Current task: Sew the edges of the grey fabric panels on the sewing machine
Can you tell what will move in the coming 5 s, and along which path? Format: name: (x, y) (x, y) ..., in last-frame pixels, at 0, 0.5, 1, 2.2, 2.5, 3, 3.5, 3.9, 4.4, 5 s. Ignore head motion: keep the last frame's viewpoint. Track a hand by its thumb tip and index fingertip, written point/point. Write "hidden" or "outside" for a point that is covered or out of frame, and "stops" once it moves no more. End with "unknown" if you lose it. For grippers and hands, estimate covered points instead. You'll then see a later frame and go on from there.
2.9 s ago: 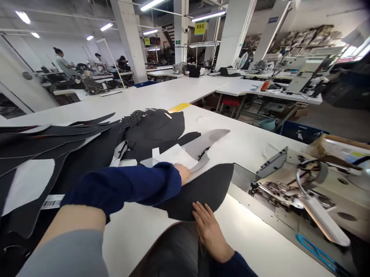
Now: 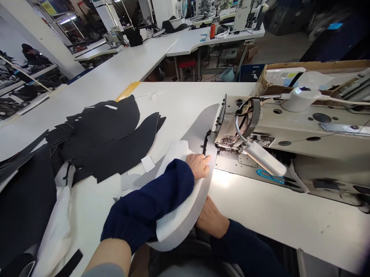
grey fabric panel with white lining: (184, 175) (186, 173) (188, 171) (188, 155) (190, 152) (191, 147) (192, 140) (193, 141) (194, 136) (194, 134)
left hand: (207, 166)/(210, 157) (210, 169)/(212, 158) (213, 174)/(212, 160) (211, 173)/(215, 163) (210, 173)/(214, 165) (207, 176)/(213, 168) (212, 161)/(215, 157) (211, 180)/(212, 170) (212, 164)/(214, 161) (210, 164)/(215, 160)

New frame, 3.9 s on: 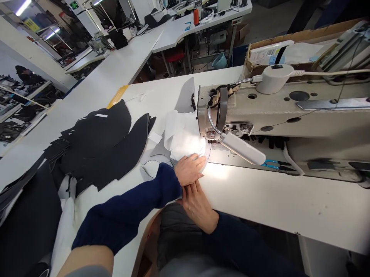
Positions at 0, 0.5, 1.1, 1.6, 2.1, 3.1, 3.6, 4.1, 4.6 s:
grey fabric panel with white lining: (183, 137) (182, 132) (182, 130) (181, 130) (181, 128) (177, 129) (175, 131) stops
black fabric panel with grey backing: hidden hidden (179, 179) (180, 178) (180, 178) (191, 181) (196, 179) stops
left hand: (204, 174)/(205, 163) (204, 158)/(207, 154) (201, 158)/(207, 153) (203, 156)/(208, 152) (192, 154)/(204, 158) (201, 152)/(206, 147) (201, 153)/(206, 149) (197, 152)/(204, 153) (200, 151)/(206, 150)
right hand: (178, 198)/(183, 182) (181, 194)/(190, 178) (183, 186)/(188, 171) (182, 188)/(187, 171) (186, 185)/(189, 170) (201, 174)/(199, 166) (204, 171)/(202, 162) (197, 180)/(198, 168) (197, 181)/(198, 168)

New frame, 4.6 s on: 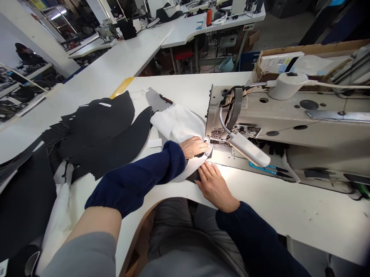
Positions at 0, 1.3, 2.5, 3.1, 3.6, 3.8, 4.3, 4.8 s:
black fabric panel with grey backing: (194, 175) (196, 170) (195, 166) (198, 166) (198, 165) (199, 164) stops
left hand: (201, 150)/(207, 150) (201, 158)/(206, 147) (202, 153)/(207, 145) (199, 154)/(206, 150) (199, 151)/(206, 147) (202, 149)/(205, 147) (204, 147)/(206, 145) (204, 145)/(206, 144)
right hand: (197, 178)/(198, 166) (197, 176)/(196, 168) (195, 172)/(196, 160) (206, 160)/(206, 156) (205, 160)/(209, 154) (206, 159)/(209, 151) (197, 167)/(199, 158) (197, 166)/(198, 157)

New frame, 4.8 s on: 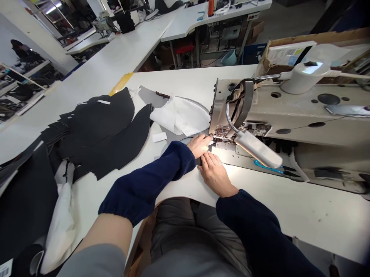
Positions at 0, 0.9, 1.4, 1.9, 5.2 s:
grey fabric panel with white lining: (180, 120) (178, 119) (176, 121) (170, 142) hidden
blue thread snips: (272, 169) (272, 169) (272, 169) (272, 169) (214, 233)
left hand: (207, 143)/(209, 142) (206, 141)/(209, 138) (203, 143)/(205, 140) (187, 172)/(178, 175) unknown
right hand: (200, 165)/(201, 155) (200, 165)/(200, 156) (202, 169)/(199, 161) (198, 220)/(188, 214) (244, 230)/(215, 199)

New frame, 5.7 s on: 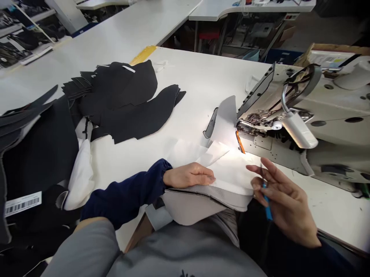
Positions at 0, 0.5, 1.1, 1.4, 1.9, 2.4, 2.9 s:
grey fabric panel with white lining: (219, 163) (210, 154) (213, 153) (215, 152) (217, 152) (216, 152) (217, 164)
black fabric panel with grey backing: (191, 208) (177, 199) (181, 193) (183, 192) (185, 197) (184, 201) hidden
blue thread snips: (266, 196) (227, 200) (253, 155) (256, 167) (225, 176) (224, 178) (288, 155)
left hand: (216, 180)/(205, 186) (210, 168)/(206, 176) (205, 171)/(211, 170) (213, 167)/(210, 178) (215, 174)/(221, 177) (216, 179)/(226, 178) (188, 199)/(208, 184)
right hand: (262, 182)/(263, 158) (232, 190)/(222, 176) (241, 156)/(244, 163) (252, 171)/(252, 151) (231, 183)/(224, 169) (232, 187)/(221, 173) (270, 158)/(276, 151)

